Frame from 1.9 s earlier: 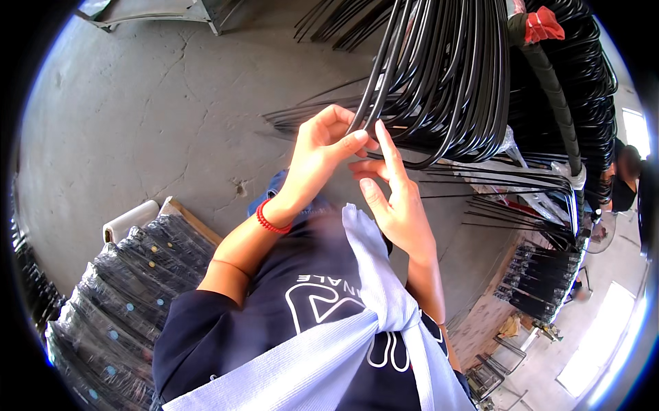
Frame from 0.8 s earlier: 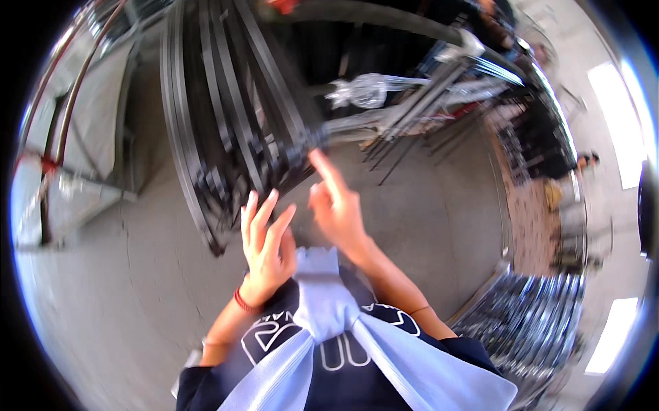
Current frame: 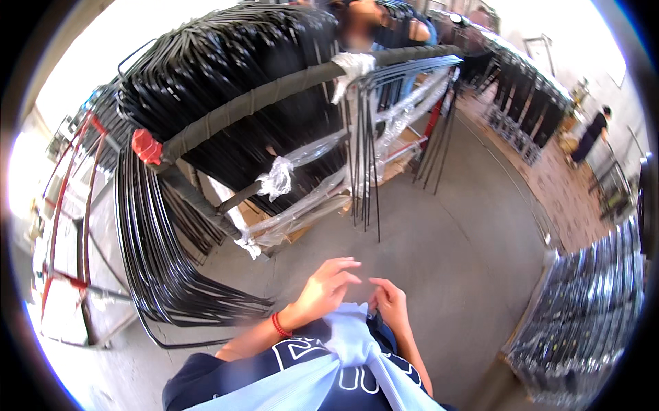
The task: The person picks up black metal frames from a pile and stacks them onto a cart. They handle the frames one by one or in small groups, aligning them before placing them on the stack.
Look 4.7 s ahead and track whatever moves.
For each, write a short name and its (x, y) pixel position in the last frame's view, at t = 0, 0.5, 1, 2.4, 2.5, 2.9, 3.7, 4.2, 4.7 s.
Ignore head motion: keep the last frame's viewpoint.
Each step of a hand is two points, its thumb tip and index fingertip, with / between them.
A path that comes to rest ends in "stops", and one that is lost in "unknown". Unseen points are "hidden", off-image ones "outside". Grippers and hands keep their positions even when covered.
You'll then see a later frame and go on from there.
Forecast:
left hand: (345, 283)/(358, 281) (402, 142)/(420, 118) (351, 42)/(330, 5) (379, 121)/(380, 106) (380, 114)/(379, 95) (369, 107)/(364, 83) stops
right hand: (378, 290)/(371, 281) (582, 220)/(583, 183) (518, 100)/(530, 67) (390, 118)/(384, 108) (392, 117)/(386, 104) (393, 109)/(389, 91) (382, 105)/(370, 83) (376, 108)/(369, 84) (376, 107)/(368, 85)

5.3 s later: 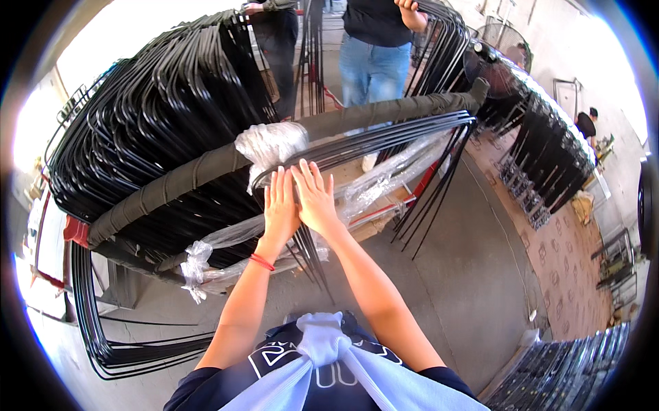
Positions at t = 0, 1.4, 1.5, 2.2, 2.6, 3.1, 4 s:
bundle of black U-shaped metal frames: (438, 21) (438, 21) (438, 21) (438, 21) (539, 126) (547, 182) (511, 217)
left hand: (297, 201)/(287, 171) (484, 140)/(485, 122) (487, 133)/(488, 115) (544, 120)/(534, 119) (558, 145)/(552, 144) (566, 243)/(558, 218) (484, 295)/(498, 278)
right hand: (302, 202)/(296, 168) (536, 175)/(538, 161) (540, 163)/(542, 150) (576, 125)/(569, 124) (578, 132)/(561, 118) (578, 180)/(568, 165) (519, 253)/(494, 236)

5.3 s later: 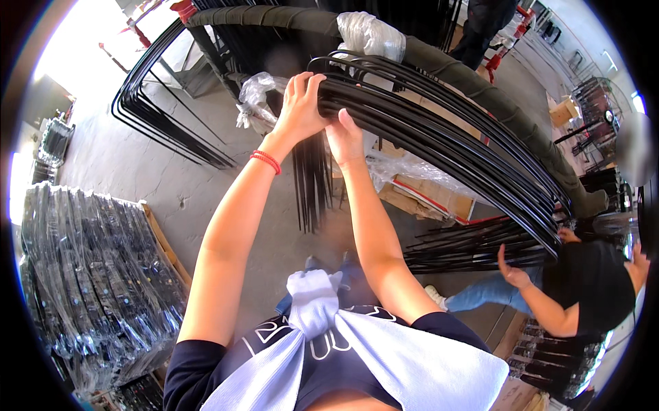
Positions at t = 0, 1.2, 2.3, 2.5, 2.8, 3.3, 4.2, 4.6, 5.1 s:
bundle of black U-shaped metal frames: (453, 144) (455, 121) stops
left hand: (328, 113)/(323, 75) (333, 182)/(334, 142) (457, 145)/(462, 115) (469, 149)/(464, 115) (471, 145)/(455, 111) (472, 143)/(459, 113) (427, 155)/(452, 125) (432, 171)/(433, 161) (325, 188)/(326, 179)
right hand: (341, 110)/(351, 86) (407, 253)/(399, 239) (452, 218)/(449, 205) (493, 171)/(490, 158) (497, 143)/(493, 131) (496, 142)/(495, 130) (475, 137)/(481, 125) (483, 139)/(485, 127) (489, 138)/(489, 126)

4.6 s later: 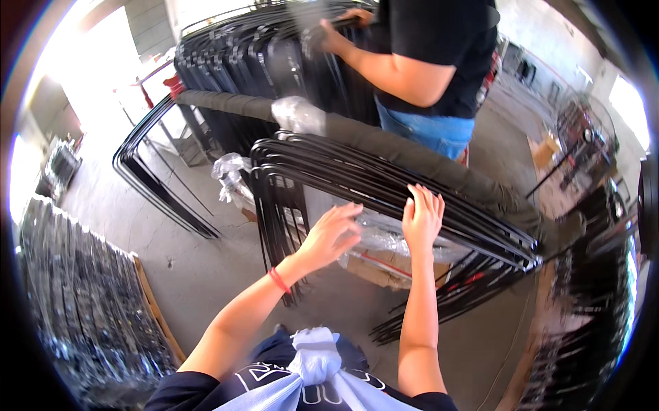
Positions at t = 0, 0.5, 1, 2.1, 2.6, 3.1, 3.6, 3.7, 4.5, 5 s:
left hand: (354, 239)/(355, 230) (264, 257)/(264, 249) (243, 238)/(246, 226) (70, 285)/(59, 269) (307, 143)/(308, 128) (312, 163)/(313, 146) (310, 162)/(312, 143) (312, 161)/(313, 143) (411, 178)/(416, 159) (495, 186)/(495, 164)
right hand: (412, 201)/(413, 187) (425, 198)/(423, 186) (296, 214)/(293, 191) unknown

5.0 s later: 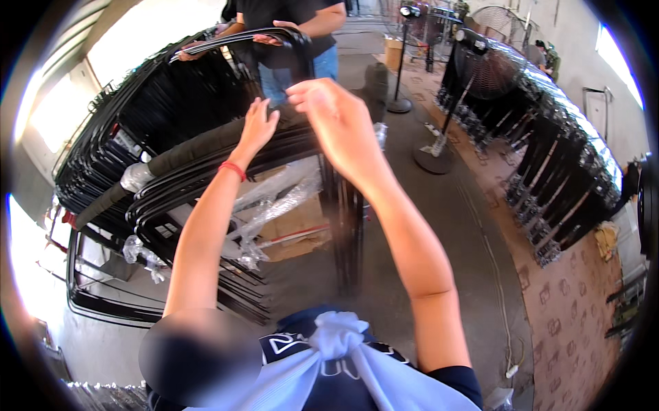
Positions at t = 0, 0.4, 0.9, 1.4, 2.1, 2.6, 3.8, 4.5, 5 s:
bundle of black U-shaped metal frames: (242, 37) (242, 37) (242, 37) (242, 37) (242, 37) (242, 37) outside (489, 25) (533, 91)
left hand: (277, 112)/(269, 99) (274, 113)/(267, 103) (275, 121)/(264, 110) (259, 115)/(256, 110) (286, 50)/(281, 59) (306, 34)/(293, 46) outside outside (466, 34)/(470, 35)
right hand: (306, 99)/(299, 93) (318, 76)/(302, 84) (298, 68)/(289, 77) (288, 65)/(281, 72) (330, 38)/(321, 46) (359, 41)/(344, 46) (449, 2)/outside (553, 70)/(549, 67) (596, 130)/(593, 124)

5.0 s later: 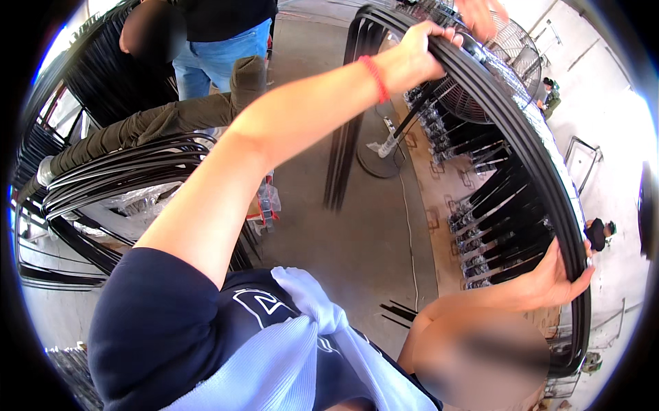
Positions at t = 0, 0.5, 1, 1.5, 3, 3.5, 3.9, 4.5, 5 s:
bundle of black U-shaped metal frames: (520, 134) (493, 323) (438, 397) (323, 366) (150, 291) (144, 232) (146, 184) (142, 254) (132, 280)
left hand: (437, 25)/(445, 29) (438, 211)/(444, 202) (318, 390)/(362, 400) (106, 395)/(107, 380) unknown
right hand: (589, 264)/(588, 248) outside unknown

